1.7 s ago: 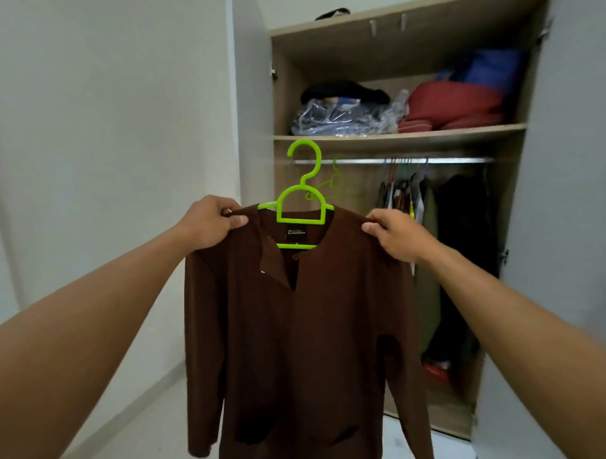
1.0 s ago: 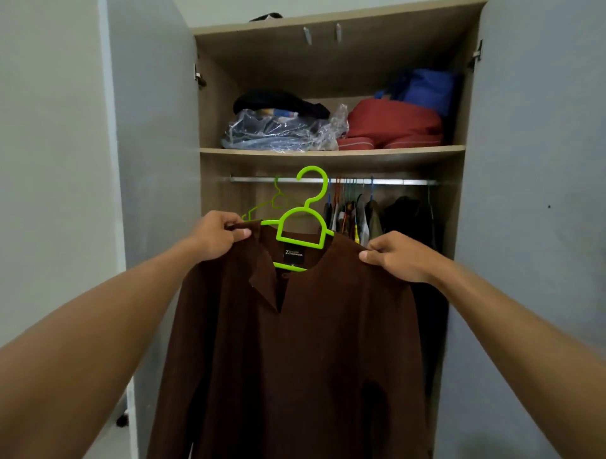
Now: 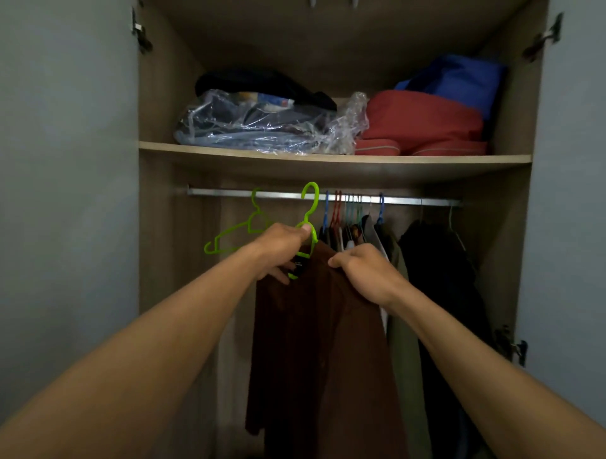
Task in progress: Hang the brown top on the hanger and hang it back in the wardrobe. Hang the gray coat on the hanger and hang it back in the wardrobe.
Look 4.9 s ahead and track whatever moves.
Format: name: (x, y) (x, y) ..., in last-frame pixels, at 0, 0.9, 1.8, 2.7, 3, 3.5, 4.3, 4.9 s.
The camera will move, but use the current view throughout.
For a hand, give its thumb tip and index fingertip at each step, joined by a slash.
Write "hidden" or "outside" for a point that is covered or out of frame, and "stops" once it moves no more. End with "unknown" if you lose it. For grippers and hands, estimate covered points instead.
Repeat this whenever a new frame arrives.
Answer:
brown long-sleeved top: (322, 360) (287, 313) (299, 315) (298, 322) stops
green plastic hanger: (308, 232) (305, 209) (309, 215) stops
green plastic hanger: (254, 223) (254, 223) (254, 223) (259, 221) (261, 218) (269, 224) (291, 263) hidden
left hand: (308, 226)/(305, 237) (306, 221)/(309, 222) (304, 227)/(308, 229) (255, 211)/(260, 208) (262, 203)/(265, 198) (263, 206)/(267, 211) (236, 263)/(231, 276) unknown
right hand: (328, 258)/(330, 272) (298, 240)/(304, 246) (303, 242)/(307, 237) (248, 238)/(248, 243) (259, 235)/(256, 240) (280, 238)/(278, 245) (399, 275)/(382, 287) unknown

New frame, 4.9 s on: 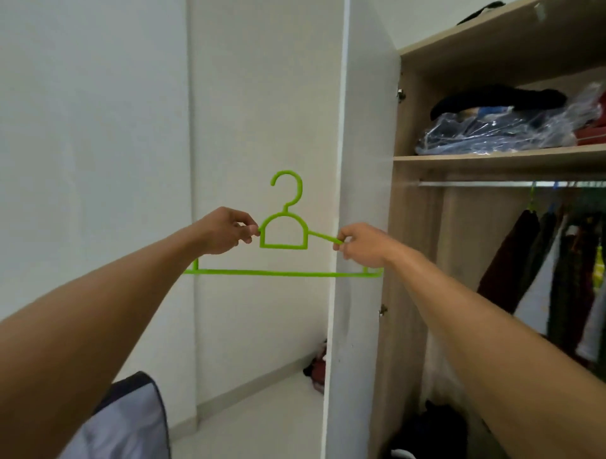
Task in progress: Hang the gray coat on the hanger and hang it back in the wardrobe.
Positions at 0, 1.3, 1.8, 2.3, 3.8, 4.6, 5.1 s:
green plastic hanger: (284, 232) (93, 315) (109, 308) (123, 307) (130, 276) (125, 239) (147, 215)
gray jacket with navy stripe: (123, 421) (123, 421) (123, 421) (100, 454) (80, 434) (43, 393) (22, 346)
left hand: (253, 230)/(254, 237) (51, 322)/(46, 326) (68, 326)/(57, 327) (101, 377)/(77, 389) (79, 355)/(42, 382) (14, 314)/(23, 315) (32, 238)/(44, 242)
right hand: (345, 247)/(334, 253) (134, 309)/(127, 318) (142, 299)/(142, 306) (152, 301)/(152, 308) (162, 276)/(162, 283) (164, 243)/(163, 251) (187, 225)/(187, 234)

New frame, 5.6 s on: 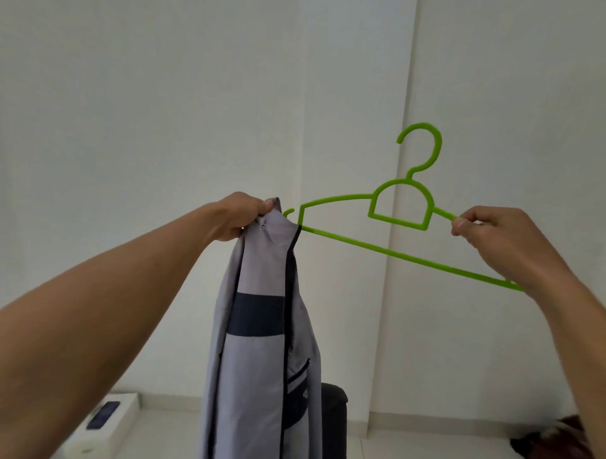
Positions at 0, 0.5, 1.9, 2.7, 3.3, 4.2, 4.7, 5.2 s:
green plastic hanger: (401, 205) (375, 207) (301, 206) (292, 237) (305, 230) (322, 226) (330, 205) (317, 211)
gray jacket with navy stripe: (263, 341) (263, 335) (252, 328) (258, 323) (269, 323) (288, 329) (291, 307) (286, 307)
left hand: (274, 203)/(274, 218) (276, 192)/(275, 213) (298, 182)/(291, 201) (289, 215)/(277, 228) (305, 208)/(289, 220) (308, 213)/(306, 220) (278, 203)/(271, 196) (290, 226)/(283, 239)
right hand: (452, 221)/(448, 236) (425, 213)/(423, 226) (329, 314)/(332, 325) (345, 249)/(343, 251) (362, 257)/(375, 263) (381, 236)/(386, 250) (390, 226)/(395, 240) (378, 229)/(383, 243)

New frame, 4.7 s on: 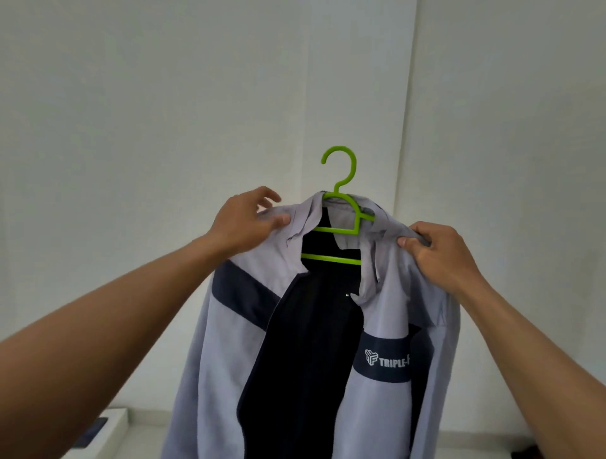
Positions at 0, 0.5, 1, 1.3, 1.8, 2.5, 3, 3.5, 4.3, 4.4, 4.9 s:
green plastic hanger: (339, 215) (325, 221) (344, 216) (356, 212) (344, 224) (343, 218) (310, 229) (295, 219) (312, 209) (310, 210) (320, 224)
gray jacket with navy stripe: (317, 331) (315, 332) (321, 332) (332, 327) (330, 339) (335, 344) (314, 367) (284, 368) (280, 378) (285, 378) (304, 372)
left hand: (286, 212)/(278, 204) (298, 237)/(291, 250) (294, 241)/(269, 220) (199, 269)/(208, 267) (272, 240)/(274, 249) (282, 221)/(287, 230) (286, 225)/(276, 236) (268, 214)/(262, 225) (290, 224)/(299, 227) (289, 226)/(295, 230) (291, 217)/(278, 230)
right hand: (402, 237)/(408, 252) (389, 240)/(395, 255) (402, 240)/(407, 254) (412, 238)/(413, 250) (402, 245)/(401, 254) (385, 237)/(414, 246) (382, 285)/(391, 250) (473, 301)/(447, 295) (316, 243)/(331, 264) (319, 269)/(320, 281) (399, 284)/(418, 291)

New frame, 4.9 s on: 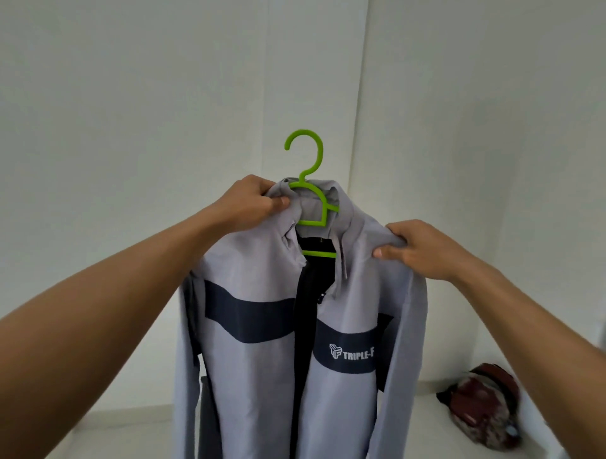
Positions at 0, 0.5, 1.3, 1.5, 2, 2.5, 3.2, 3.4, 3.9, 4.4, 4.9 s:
green plastic hanger: (311, 205) (354, 204) outside outside outside outside outside outside outside outside outside
gray jacket with navy stripe: (303, 326) (332, 341) outside outside outside outside outside outside outside outside outside
left hand: (286, 200)/(272, 211) (326, 218)/(319, 219) outside outside outside outside outside outside outside outside outside
right hand: (374, 252)/(389, 256) (417, 235)/(441, 250) unknown

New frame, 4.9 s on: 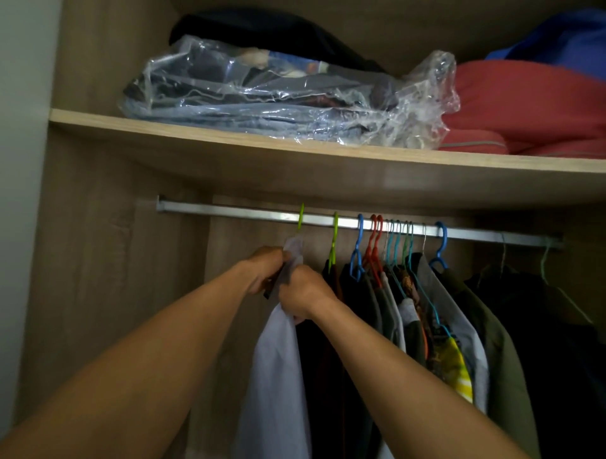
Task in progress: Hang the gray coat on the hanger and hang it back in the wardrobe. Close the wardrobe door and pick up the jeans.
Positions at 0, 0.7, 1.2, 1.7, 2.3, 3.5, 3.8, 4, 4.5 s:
green plastic hanger: (300, 224) (303, 234) (320, 242) (320, 242) (320, 242) hidden hidden hidden hidden
gray jacket with navy stripe: (275, 369) (274, 414) outside hidden hidden hidden hidden hidden hidden
white wardrobe door with blue sticker: (21, 213) (21, 213) (21, 213) (21, 213) hidden outside (186, 318) (194, 303) (191, 312)
left hand: (290, 255)/(291, 264) (283, 266)/(282, 260) (224, 320)/(225, 295) unknown
right hand: (281, 289)/(284, 288) (295, 294)/(301, 298) (303, 328)/(315, 301) unknown

